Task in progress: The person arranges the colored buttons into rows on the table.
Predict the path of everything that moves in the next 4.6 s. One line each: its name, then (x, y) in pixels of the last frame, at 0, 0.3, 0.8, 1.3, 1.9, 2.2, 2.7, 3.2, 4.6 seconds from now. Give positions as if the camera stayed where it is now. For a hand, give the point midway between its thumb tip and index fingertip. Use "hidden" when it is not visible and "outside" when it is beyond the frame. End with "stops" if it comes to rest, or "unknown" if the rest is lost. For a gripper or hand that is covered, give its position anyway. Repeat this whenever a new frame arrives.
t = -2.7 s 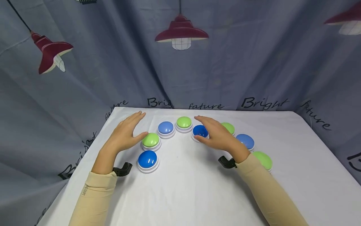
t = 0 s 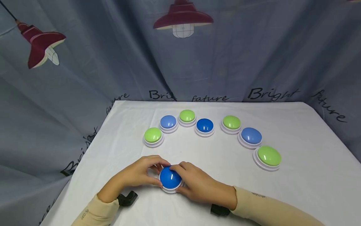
dark blue button: (170, 179) (169, 183) (168, 189) stops
green button: (153, 136) (153, 136) (153, 136) (153, 136) (153, 136) (153, 136) (153, 136) (157, 138) (173, 159)
left hand: (170, 176) (169, 180) (168, 186) (168, 183) (153, 140) (152, 134) (152, 135) (157, 137) (174, 159)
right hand: (176, 180) (175, 185) (173, 190) (173, 187) (171, 142) (164, 134) (160, 136) (165, 139) (181, 161)

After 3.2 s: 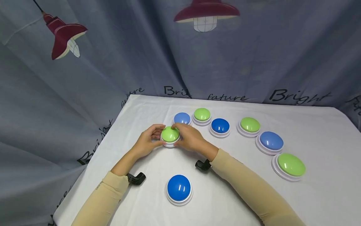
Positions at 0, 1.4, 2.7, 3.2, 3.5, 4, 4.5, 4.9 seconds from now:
green button: (170, 136) (187, 157) (190, 160) stops
light blue button: (182, 119) (182, 119) (182, 119) (182, 119) (182, 120) (183, 122) (190, 127) (199, 139)
left hand: (170, 135) (186, 159) (184, 156) (182, 124) (181, 120) (185, 123) (192, 128) (201, 140)
right hand: (177, 137) (193, 162) (194, 159) (193, 127) (190, 122) (189, 122) (196, 128) (207, 141)

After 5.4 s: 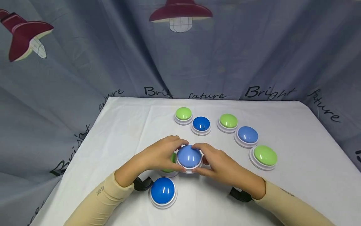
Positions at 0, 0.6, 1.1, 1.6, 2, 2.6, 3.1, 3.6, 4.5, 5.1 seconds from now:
light blue button: (189, 158) (194, 179) (194, 192) (193, 195) stops
green button: (183, 115) (183, 115) (183, 115) (183, 115) (183, 115) (183, 115) (183, 114) (183, 116) (194, 145) (195, 163)
left hand: (192, 158) (196, 180) (195, 192) (194, 194) (192, 184) (183, 127) (180, 116) (183, 118) (192, 148) (192, 165)
right hand: (197, 160) (200, 181) (200, 191) (198, 194) (203, 186) (208, 128) (194, 116) (192, 118) (202, 149) (204, 167)

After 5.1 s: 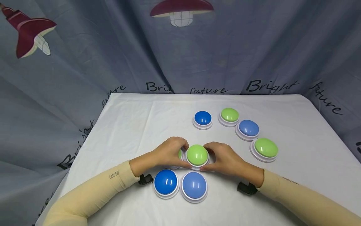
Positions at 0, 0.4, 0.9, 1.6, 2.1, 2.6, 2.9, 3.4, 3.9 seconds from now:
green button: (197, 156) (195, 158) (195, 158) (199, 148) stops
dark blue button: (202, 119) (202, 119) (202, 119) (202, 119) (203, 117) (209, 121) (215, 129) (224, 157) (225, 177)
left hand: (194, 159) (192, 161) (191, 161) (195, 125) (201, 119) (206, 121) (210, 130) (215, 158) (215, 177)
right hand: (206, 160) (204, 162) (204, 162) (214, 123) (208, 120) (214, 124) (220, 132) (230, 160) (231, 178)

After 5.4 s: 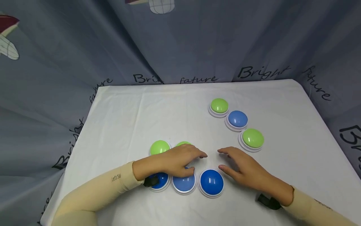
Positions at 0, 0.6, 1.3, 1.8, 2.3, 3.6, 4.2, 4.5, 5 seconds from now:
light blue button: (237, 120) (237, 120) (237, 121) (236, 122) (223, 131) (207, 154) stops
left hand: (205, 163) (219, 130) (231, 120) (235, 120) (223, 128) (205, 149) (205, 148) (206, 146) (211, 123)
right hand: (224, 160) (237, 128) (242, 121) (241, 121) (228, 130) (213, 154) (213, 155) (214, 151) (225, 120)

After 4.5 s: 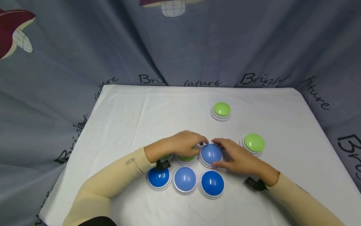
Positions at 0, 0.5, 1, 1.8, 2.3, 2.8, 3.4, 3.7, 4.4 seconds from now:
green button: (222, 110) (222, 110) (222, 111) (222, 111) (229, 123) (235, 143) (240, 156) (241, 165) (243, 183)
left hand: (209, 147) (215, 125) (219, 110) (223, 109) (227, 121) (231, 138) (236, 152) (236, 160) (235, 176)
right hand: (217, 152) (228, 123) (231, 112) (228, 112) (235, 126) (241, 145) (247, 158) (250, 169) (249, 185)

